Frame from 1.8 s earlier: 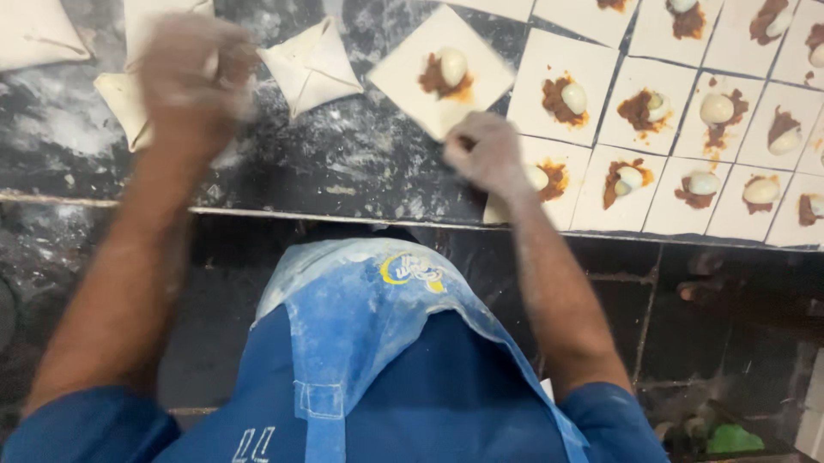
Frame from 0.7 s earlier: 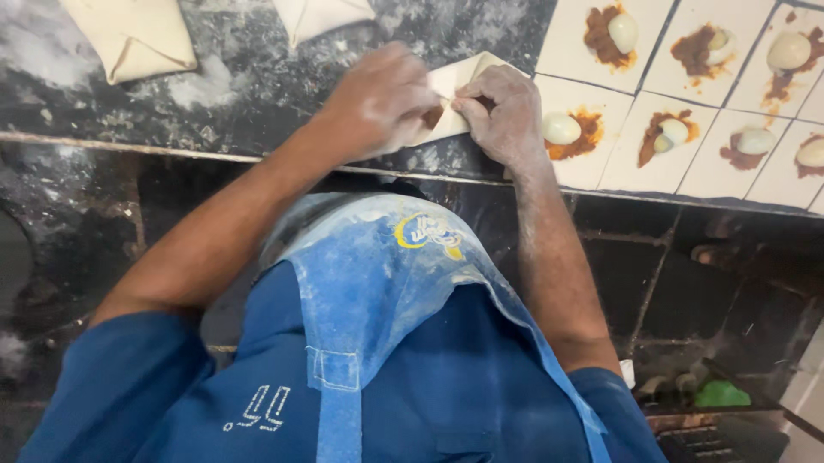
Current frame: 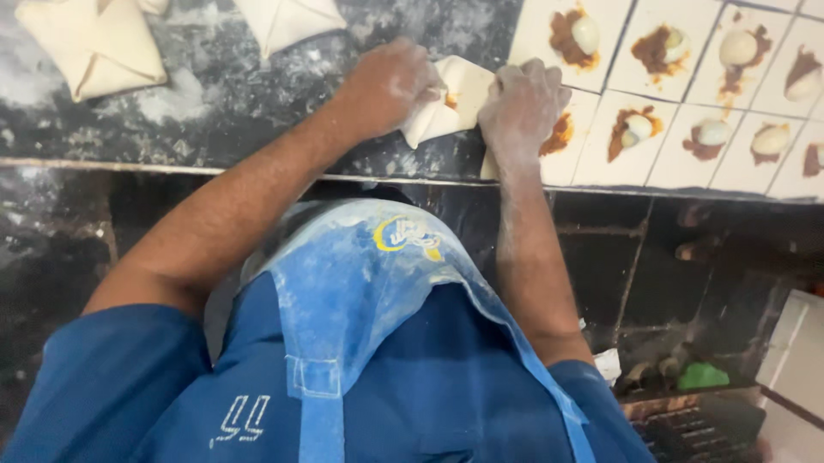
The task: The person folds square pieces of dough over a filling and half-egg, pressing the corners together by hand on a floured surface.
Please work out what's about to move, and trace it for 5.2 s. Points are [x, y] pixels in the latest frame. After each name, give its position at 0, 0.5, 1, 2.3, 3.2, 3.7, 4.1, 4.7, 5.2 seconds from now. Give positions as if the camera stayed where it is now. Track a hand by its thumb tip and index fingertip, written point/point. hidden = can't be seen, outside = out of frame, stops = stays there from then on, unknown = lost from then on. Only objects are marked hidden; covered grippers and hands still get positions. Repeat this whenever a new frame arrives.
dough square with egg filling: [448, 100] [436, 90] [397, 60] hidden hidden hidden hidden hidden hidden
left hand: [434, 103]/[427, 88] [423, 81]/[408, 68] [421, 73]/[413, 25] unknown
right hand: [494, 86]/[496, 84] [428, 138]/[414, 100] [527, 122]/[522, 114] [447, 41]/[448, 20] outside outside outside outside outside

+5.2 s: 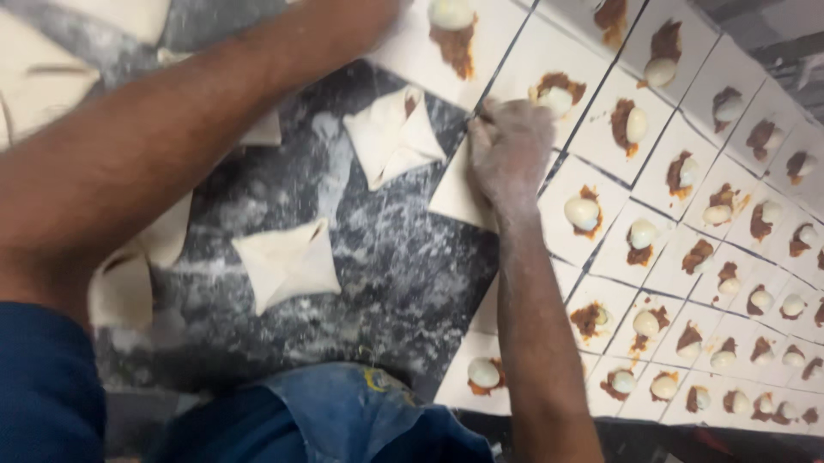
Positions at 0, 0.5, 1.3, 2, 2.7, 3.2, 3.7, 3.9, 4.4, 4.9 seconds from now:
dough square with egg filling: [447, 39] [432, 47] [450, 30] [424, 19] [461, 37] [461, 37] [461, 37] [461, 37] hidden hidden
dough square with egg filling: hidden hidden hidden hidden outside outside outside [469, 154] [468, 223] [448, 214]
left hand: [413, 45]/[402, 28] [438, 16]/[440, 7] [430, 46]/[419, 41] [440, 9]/outside outside unknown
right hand: [475, 124]/[484, 110] [478, 44]/[473, 36] [465, 41]/[471, 35] [486, 19]/[485, 21] [472, 77]/[470, 60] outside [477, 74]/[486, 73] [496, 197]/[503, 194] [479, 276]/[494, 261] [418, 235]/[454, 188]

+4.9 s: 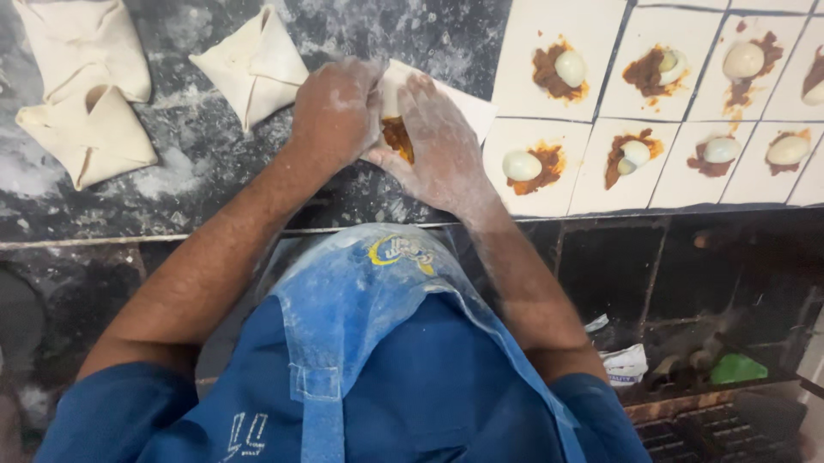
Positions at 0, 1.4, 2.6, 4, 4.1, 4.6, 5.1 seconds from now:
dough square with egg filling: [415, 118] [394, 133] [394, 152] [403, 149] [395, 152] [392, 148] [353, 135]
left hand: [372, 92]/[373, 80] [387, 135]/[390, 119] [379, 151]/[390, 142] [400, 131]/[391, 125] [403, 133]/[392, 126] [388, 141]/[382, 126] [294, 81]/[294, 82]
right hand: [372, 157]/[402, 84] [410, 154]/[411, 140] [417, 130]/[424, 135] [443, 136]/[452, 137] [407, 152]/[409, 148] [406, 193]/[389, 162] [463, 206]/[464, 201]

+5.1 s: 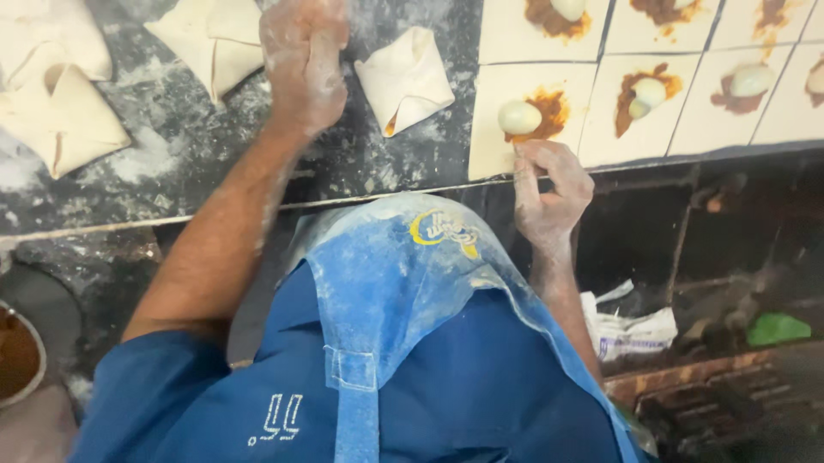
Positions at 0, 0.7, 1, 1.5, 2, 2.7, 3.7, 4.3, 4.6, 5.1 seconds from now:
dough square with egg filling: [404, 81] [331, 65] hidden hidden hidden hidden hidden hidden hidden hidden
dough square with egg filling: [530, 118] [530, 118] [530, 118] [415, 100] [427, 89] [429, 86] [432, 71] [438, 80] [434, 83] [422, 88]
left hand: [344, 20]/[343, 23] [326, 73]/[295, 34] unknown
right hand: [521, 155]/[523, 149] [508, 131]/[510, 126] [486, 172]/[491, 156] [463, 158]/[470, 165] [444, 76]/[448, 61] [441, 72]/[444, 69] [496, 43]/[498, 33] [495, 59]/[499, 57] [478, 61]/[482, 62] [415, 131]/[404, 104]

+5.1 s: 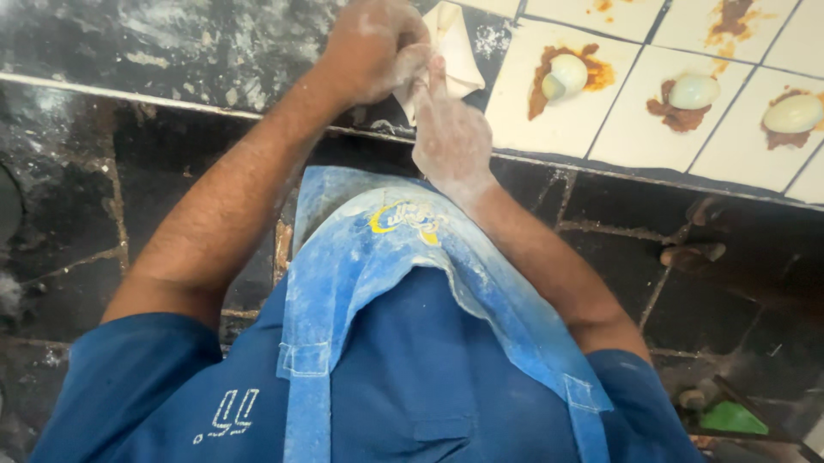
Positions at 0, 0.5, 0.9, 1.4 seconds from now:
dough square with egg filling: [444, 62] [424, 50] [377, 28] [261, 21]
dough square with egg filling: [487, 5] [487, 5] [487, 5] [403, 49]
left hand: [428, 49]/[413, 47] [418, 46]/outside [354, 16]/outside outside
right hand: [430, 105]/[422, 75] [458, 97]/[446, 85] [512, 53]/[523, 33] [447, 129]/[453, 131]

